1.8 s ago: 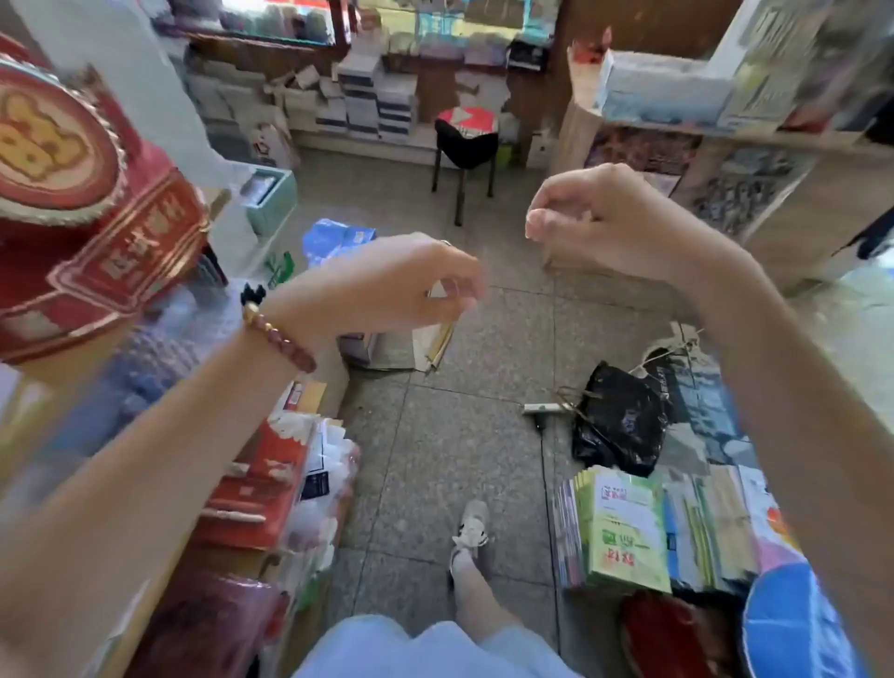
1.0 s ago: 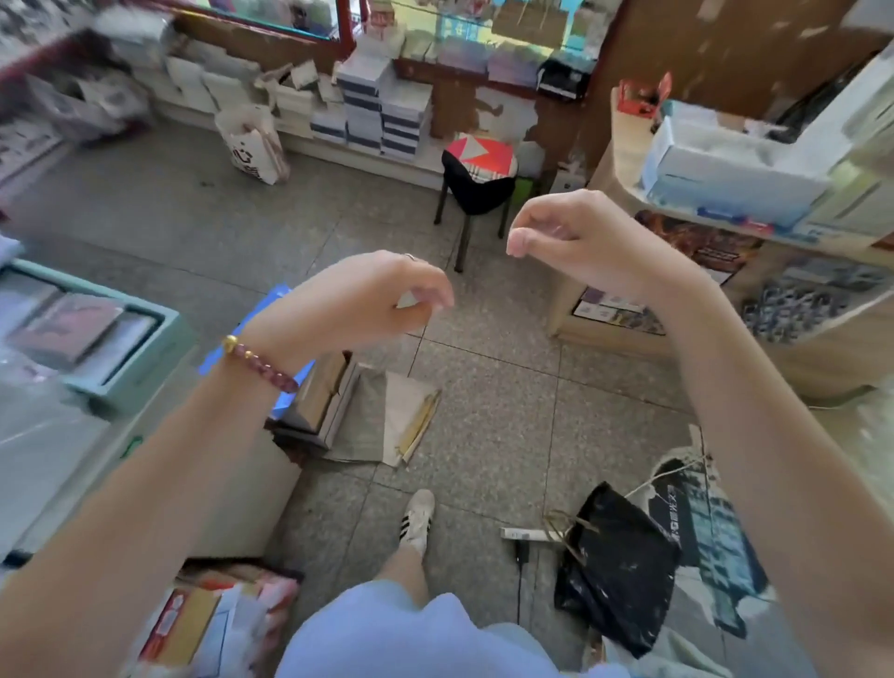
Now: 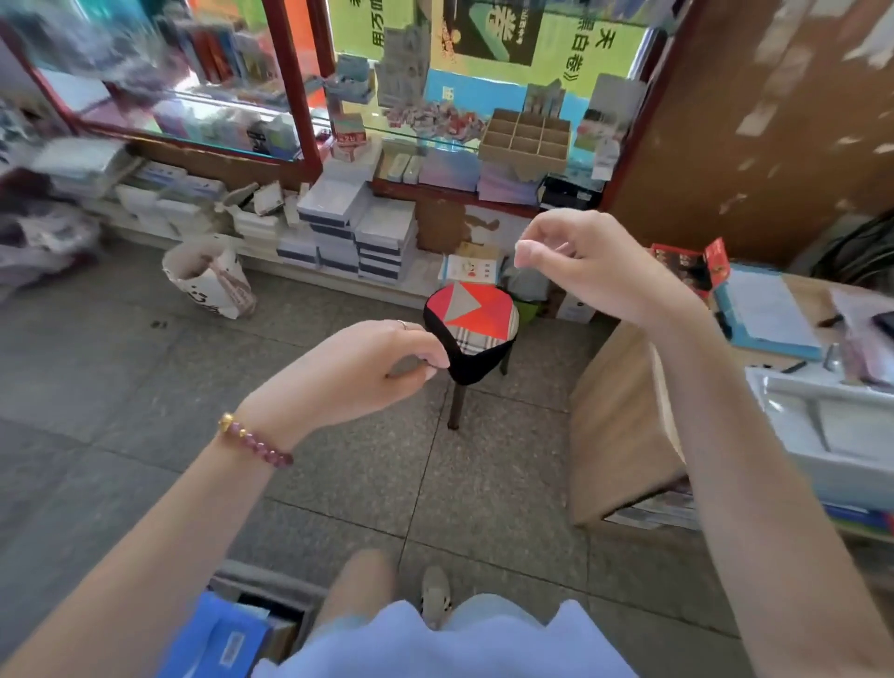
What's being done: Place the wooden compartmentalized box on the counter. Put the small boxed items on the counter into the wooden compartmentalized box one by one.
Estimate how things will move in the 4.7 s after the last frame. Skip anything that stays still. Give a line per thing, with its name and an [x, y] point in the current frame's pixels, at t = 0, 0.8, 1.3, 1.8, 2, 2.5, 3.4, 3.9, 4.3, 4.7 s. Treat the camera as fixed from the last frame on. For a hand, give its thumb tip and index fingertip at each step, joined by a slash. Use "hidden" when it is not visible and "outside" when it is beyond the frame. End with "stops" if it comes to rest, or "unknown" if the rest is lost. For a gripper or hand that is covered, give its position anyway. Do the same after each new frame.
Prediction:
left hand: [428, 366]/[448, 366] [333, 123]/[347, 125] [365, 73]/[377, 78] [386, 41]/[396, 44] [398, 36]/[408, 40] [428, 47]/[437, 47] [483, 133]/[487, 138] [487, 139]/[484, 143] [483, 136]/[489, 133] [488, 137]/[489, 135]
right hand: [519, 241]/[516, 258] [372, 66]/[371, 79] [403, 26]/[404, 39] [427, 21]/[427, 32] [442, 30]/[438, 38] [475, 53]/[472, 62] [506, 136]/[506, 136] stops

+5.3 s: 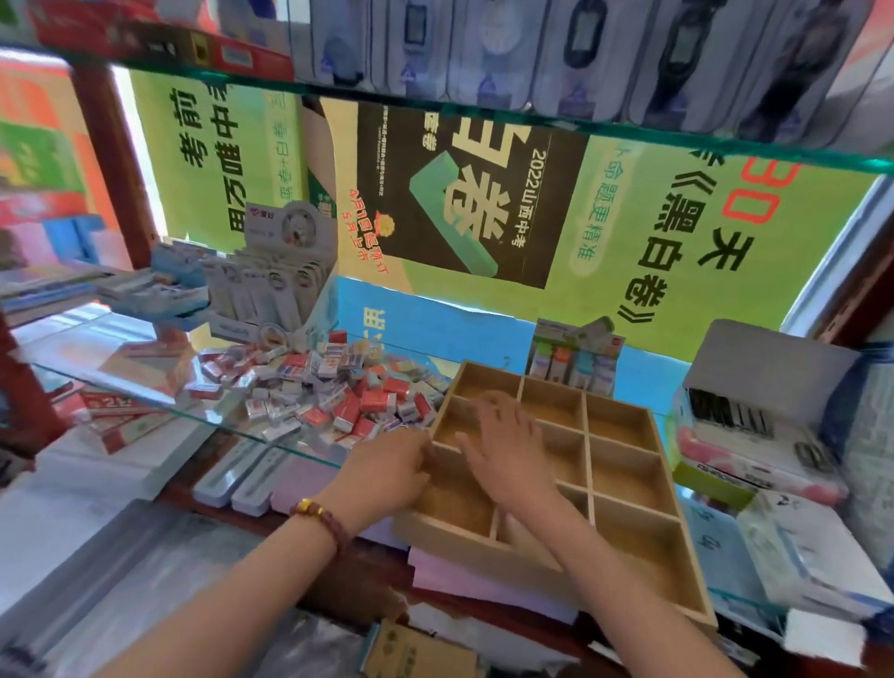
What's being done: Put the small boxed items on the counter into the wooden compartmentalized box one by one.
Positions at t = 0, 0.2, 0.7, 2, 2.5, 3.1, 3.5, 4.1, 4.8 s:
small red and white boxed eraser: hidden hidden [434, 379] [431, 487] stops
small red and white boxed eraser: hidden hidden hidden hidden [428, 424] [447, 475] [435, 474] [427, 473] [427, 473]
left hand: [427, 466]/[431, 456] [424, 465]/[425, 451] [417, 466]/[430, 438] [387, 422]/[396, 391] [415, 400]/[428, 394] [402, 439]/[417, 428] [376, 437]/[382, 429] [353, 436]/[358, 410] [366, 405]/[365, 396]
right hand: [461, 428]/[465, 397] [407, 396]/[402, 367] [438, 366]/[442, 370] [455, 431]/[448, 420] [426, 462]/[443, 390] [425, 482]/[436, 441] [417, 493]/[439, 454] [458, 438]/[463, 419] [436, 452]/[438, 414]

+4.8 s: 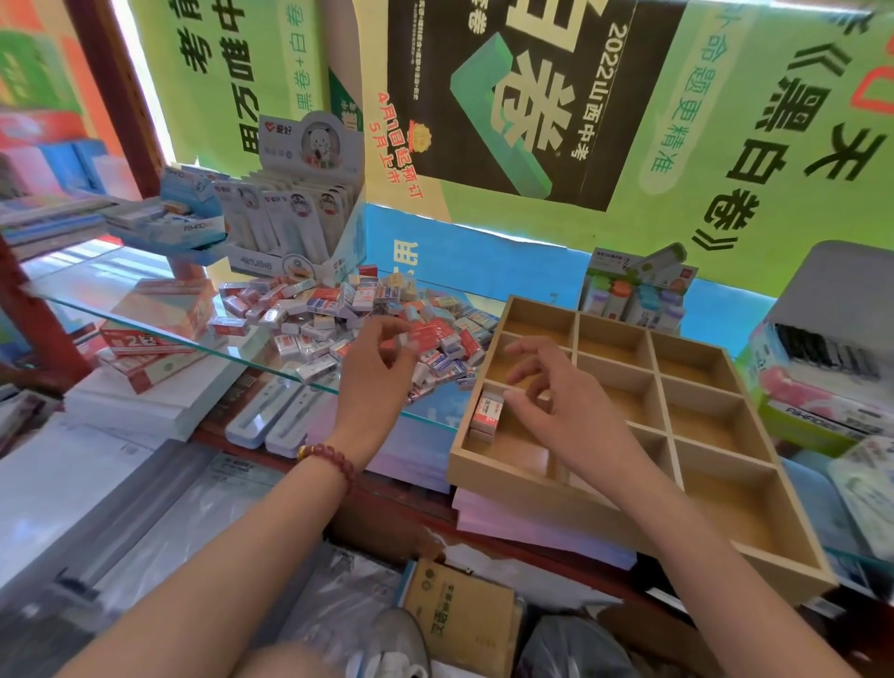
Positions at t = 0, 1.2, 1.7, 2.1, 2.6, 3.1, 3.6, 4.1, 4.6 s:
small red and white boxed eraser: [393, 345] [512, 428] [508, 430] [508, 430] [508, 430] [508, 430] hidden hidden hidden
small red and white boxed eraser: hidden [408, 369] [408, 369] [403, 368] [388, 354] [510, 394] [520, 410] [512, 417] [513, 419]
left hand: [414, 337]/[413, 327] [481, 421]/[486, 402] [407, 386]/[406, 355] [420, 386]/[415, 368] [395, 366]/[405, 358] [513, 348]/[518, 350] [488, 418]/[490, 407] [491, 422]/[489, 401] [492, 426]/[489, 402]
right hand: [501, 389]/[502, 347] [509, 431]/[512, 408] [509, 402]/[530, 382] [503, 412]/[518, 401] [510, 410]/[514, 403] [494, 420]/[501, 340] [512, 412]/[523, 365] [503, 418]/[512, 389] [500, 428]/[512, 389]

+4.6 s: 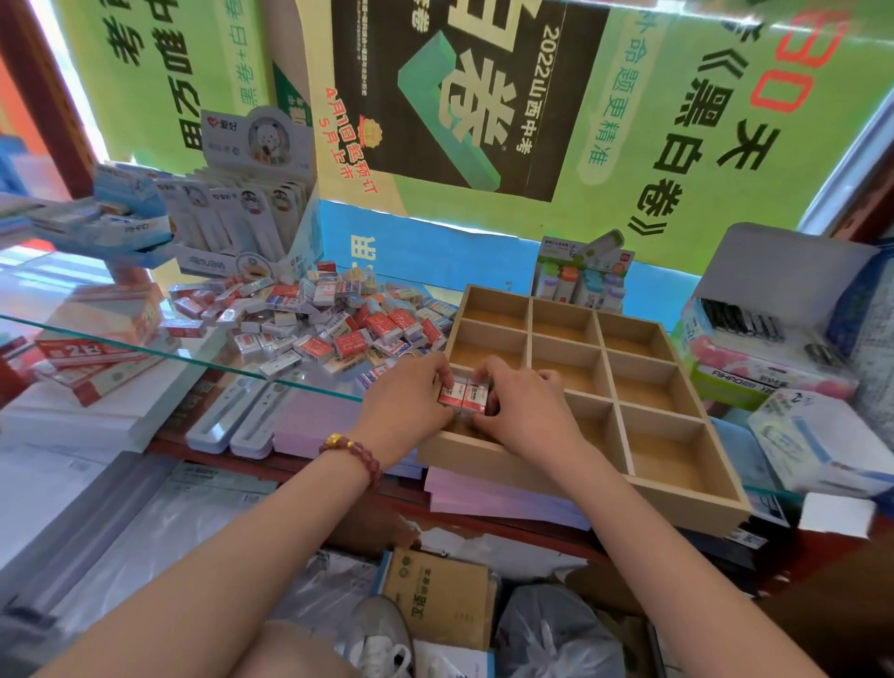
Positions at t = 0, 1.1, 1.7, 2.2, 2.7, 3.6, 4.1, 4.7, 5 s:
small red and white boxed eraser: hidden [444, 376] [479, 341] [501, 403] [497, 408] [495, 404] [499, 409] [499, 409] hidden
small red and white boxed eraser: hidden hidden hidden hidden hidden hidden hidden [491, 354] [508, 396]
left hand: [456, 405]/[452, 383] [420, 302]/[462, 318] [475, 358]/[478, 350] [466, 406]/[487, 392] [463, 405]/[480, 393] [461, 408]/[482, 394] [395, 339]/[384, 319] [489, 319]/[499, 349] [519, 351]/[500, 385]
right hand: [464, 406]/[473, 369] [426, 413]/[421, 336] [473, 363]/[489, 311] [490, 408]/[501, 370] [491, 412]/[513, 384] [483, 397]/[492, 380] [496, 414]/[497, 375] [487, 417]/[515, 343] [491, 419]/[504, 357]

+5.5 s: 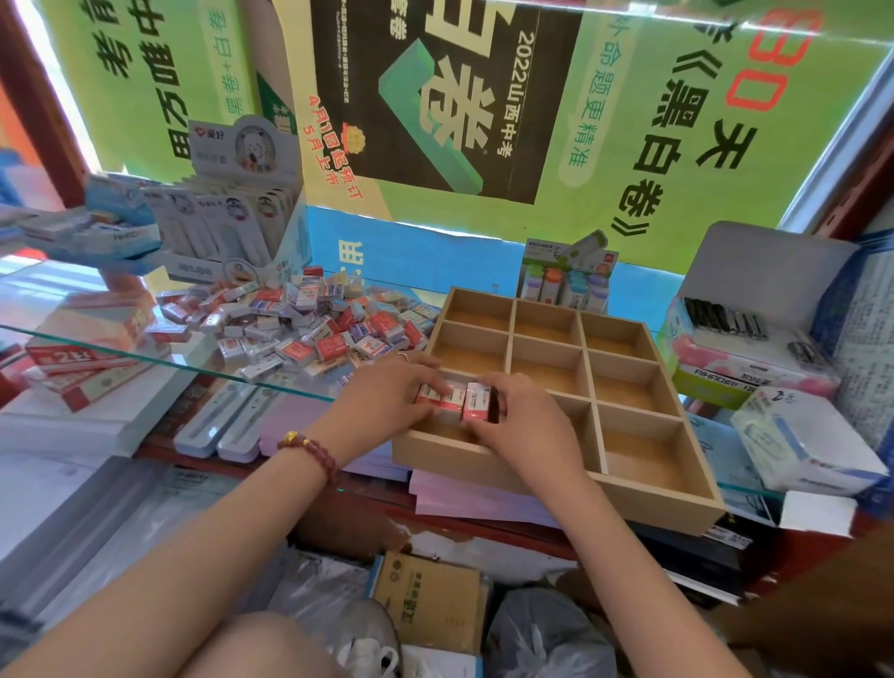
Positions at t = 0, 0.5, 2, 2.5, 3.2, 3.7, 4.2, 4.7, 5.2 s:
small red and white boxed eraser: hidden hidden hidden [335, 350] [324, 349] [333, 343] [466, 386] [443, 401] [423, 411]
small red and white boxed eraser: hidden hidden hidden hidden [316, 334] [324, 327] [428, 372] [379, 366] [368, 377]
left hand: [440, 404]/[450, 388] [439, 403]/[448, 391] [392, 332]/[387, 320] [344, 355]/[329, 325] [335, 350]/[326, 329] [350, 336]/[338, 324] [464, 384]/[457, 374] [386, 390]/[398, 367] [374, 397]/[385, 377]
right hand: [466, 410]/[479, 361] [467, 395]/[485, 382] [462, 413]/[465, 363] [463, 411]/[468, 361] [461, 411]/[468, 365] [461, 412]/[467, 366] [454, 408]/[473, 338] [428, 404]/[444, 369] [419, 412]/[417, 381]

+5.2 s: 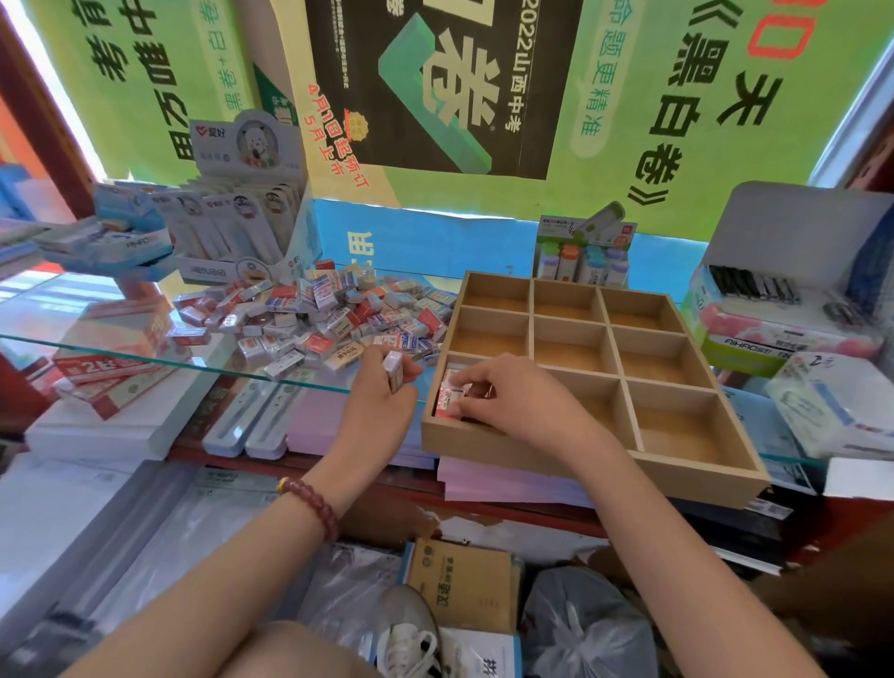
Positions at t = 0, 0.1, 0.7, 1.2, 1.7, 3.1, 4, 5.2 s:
small red and white boxed eraser: [393, 368] [389, 367] [428, 375] [440, 383] [443, 384] hidden hidden [407, 398]
left hand: [399, 387]/[410, 366] [397, 385]/[407, 365] [446, 393]/[442, 372] [449, 379]/[453, 364] [453, 379]/[460, 359] [410, 409]/[441, 409] [424, 402]/[438, 410] [444, 423]/[414, 407]
right hand: [446, 400]/[441, 369] [455, 395]/[439, 370] [473, 393]/[436, 381] [450, 390]/[443, 359] [463, 389]/[448, 382] [453, 396]/[463, 391] [459, 399]/[455, 367] [452, 403]/[462, 401]

